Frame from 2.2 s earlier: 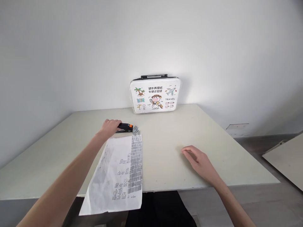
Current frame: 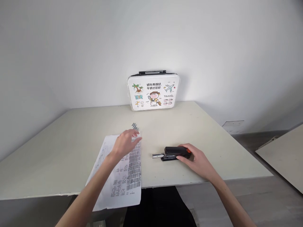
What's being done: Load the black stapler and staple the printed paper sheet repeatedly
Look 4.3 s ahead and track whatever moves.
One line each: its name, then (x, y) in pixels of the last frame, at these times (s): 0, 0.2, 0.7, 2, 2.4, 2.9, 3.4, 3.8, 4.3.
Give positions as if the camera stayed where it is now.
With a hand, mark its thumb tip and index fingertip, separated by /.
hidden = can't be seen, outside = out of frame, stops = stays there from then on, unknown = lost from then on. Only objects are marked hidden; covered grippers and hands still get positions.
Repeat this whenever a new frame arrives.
left hand: (141, 138)/(139, 136) (135, 131)/(133, 128) (133, 130)/(131, 129) (157, 154)/(158, 163) (153, 158)/(154, 157) (163, 158)/(163, 155) (167, 159)/(165, 153) (152, 160)/(150, 154) (125, 203)/(127, 177)

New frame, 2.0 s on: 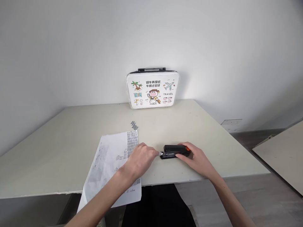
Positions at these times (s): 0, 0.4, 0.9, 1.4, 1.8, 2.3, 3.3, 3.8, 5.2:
black stapler with orange button: (176, 151) (176, 151) (176, 151) (176, 152) (176, 152) (177, 153) (176, 158) (177, 158) (171, 159)
printed paper sheet: (115, 166) (115, 166) (115, 166) (115, 166) (115, 166) (114, 171) (132, 168) (136, 165) (143, 162)
left hand: (156, 152)/(157, 161) (152, 156)/(153, 155) (162, 156)/(162, 153) (166, 157)/(164, 151) (151, 158)/(149, 153) (124, 201)/(126, 175) (152, 193)/(159, 175) (156, 188)/(166, 172) (166, 184)/(176, 172)
right hand: (178, 153)/(177, 147) (178, 153)/(177, 146) (178, 153)/(177, 148) (179, 153)/(177, 149) (179, 153)/(177, 150) (179, 154)/(177, 152) (179, 160)/(177, 156) (180, 160)/(179, 156) (165, 148)/(160, 150)

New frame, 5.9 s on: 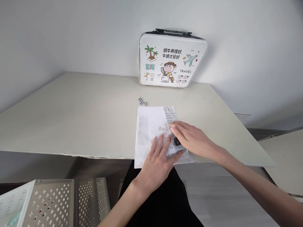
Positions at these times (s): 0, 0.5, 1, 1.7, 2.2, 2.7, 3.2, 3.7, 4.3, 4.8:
black stapler with orange button: (180, 140) (179, 140) (191, 138) (202, 139) (208, 139) (216, 137) (236, 135) (216, 130) (163, 133) (164, 134)
printed paper sheet: (158, 134) (158, 135) (159, 135) (157, 134) (161, 134) (169, 136) (203, 121) (214, 120) stops
left hand: (170, 159)/(184, 150) (171, 160)/(185, 150) (171, 161)/(186, 151) (169, 163)/(182, 151) (152, 168)/(155, 142) (152, 166)/(160, 146) (205, 147)/(196, 129) (189, 145)/(187, 128) (142, 130)/(144, 122) (139, 127)/(140, 122)
right hand: (174, 128)/(168, 130) (174, 129)/(168, 129) (171, 132)/(165, 126) (199, 141)/(199, 137) (205, 141)/(206, 137) (214, 137)/(215, 135) (233, 138)/(235, 134) (214, 132)/(214, 129) (162, 136)/(162, 131) (180, 128)/(172, 127)

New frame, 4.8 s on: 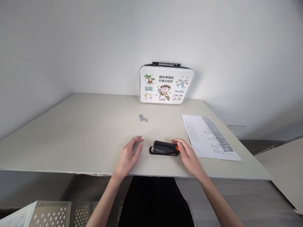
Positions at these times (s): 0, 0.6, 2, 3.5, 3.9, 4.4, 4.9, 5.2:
black stapler with orange button: (165, 148) (164, 148) (165, 147) (144, 125) (137, 120) stops
silver staple strip: hidden (148, 148) (141, 142) (140, 148) (140, 145) (153, 143) (234, 141) (234, 142)
left hand: (142, 143)/(143, 138) (135, 137)/(139, 137) (136, 143)/(142, 138) (138, 143)/(142, 140) (133, 140)/(141, 137) (142, 139)/(149, 136) (127, 138)/(128, 139) (127, 139)/(129, 141)
right hand: (178, 143)/(172, 142) (174, 145)/(169, 144) (176, 151)/(167, 150) (146, 127)/(147, 123) (139, 122)/(140, 117) (157, 145)/(155, 144) (233, 142)/(236, 144) (235, 141)/(237, 142)

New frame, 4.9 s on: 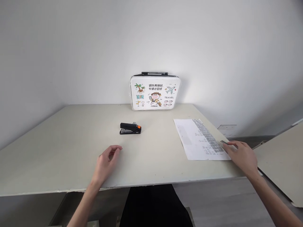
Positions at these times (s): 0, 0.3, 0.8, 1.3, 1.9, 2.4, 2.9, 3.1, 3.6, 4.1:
printed paper sheet: (200, 139) (200, 139) (200, 139) (200, 139) (200, 139) (200, 139) (197, 139) (182, 152) (153, 171) (126, 176)
left hand: (120, 149)/(122, 150) (120, 151)/(122, 151) (120, 152)/(121, 153) (120, 152)/(121, 152) (120, 152)/(121, 153) (120, 152)/(122, 153) (120, 152)/(122, 153) (122, 152)/(124, 152) (155, 166)/(156, 151) (132, 160)/(130, 150)
right hand: (224, 144)/(226, 145) (225, 143)/(227, 143) (170, 159)/(169, 165) (171, 158)/(169, 163) (171, 158)/(170, 163) (176, 154)/(174, 157) (195, 145)/(193, 137) (182, 160)/(179, 148) (157, 182)/(150, 171) (178, 156)/(172, 153)

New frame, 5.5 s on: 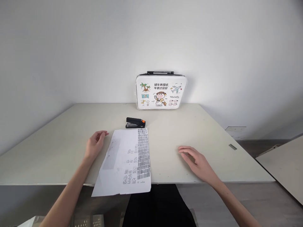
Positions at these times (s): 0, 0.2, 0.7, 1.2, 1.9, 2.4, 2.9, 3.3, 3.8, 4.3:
black stapler with orange button: (135, 123) (135, 123) (135, 123) (135, 123) (131, 124) (133, 123) (170, 144) (178, 150) (182, 148) (185, 148)
left hand: (104, 133)/(107, 133) (107, 135)/(109, 135) (109, 136)/(111, 137) (111, 138)/(110, 142) (110, 139)/(105, 147) (109, 138)/(105, 147) (111, 138)/(107, 147) (126, 139)/(122, 147) (168, 155)/(166, 152) (160, 154)/(158, 153)
right hand: (183, 154)/(177, 153) (182, 153)/(176, 153) (168, 144)/(166, 147) (165, 142)/(163, 143) (140, 127)/(139, 121) (140, 125)/(140, 121) (178, 146)/(178, 142) (186, 149)/(181, 147) (191, 144)/(184, 144) (182, 154)/(180, 146)

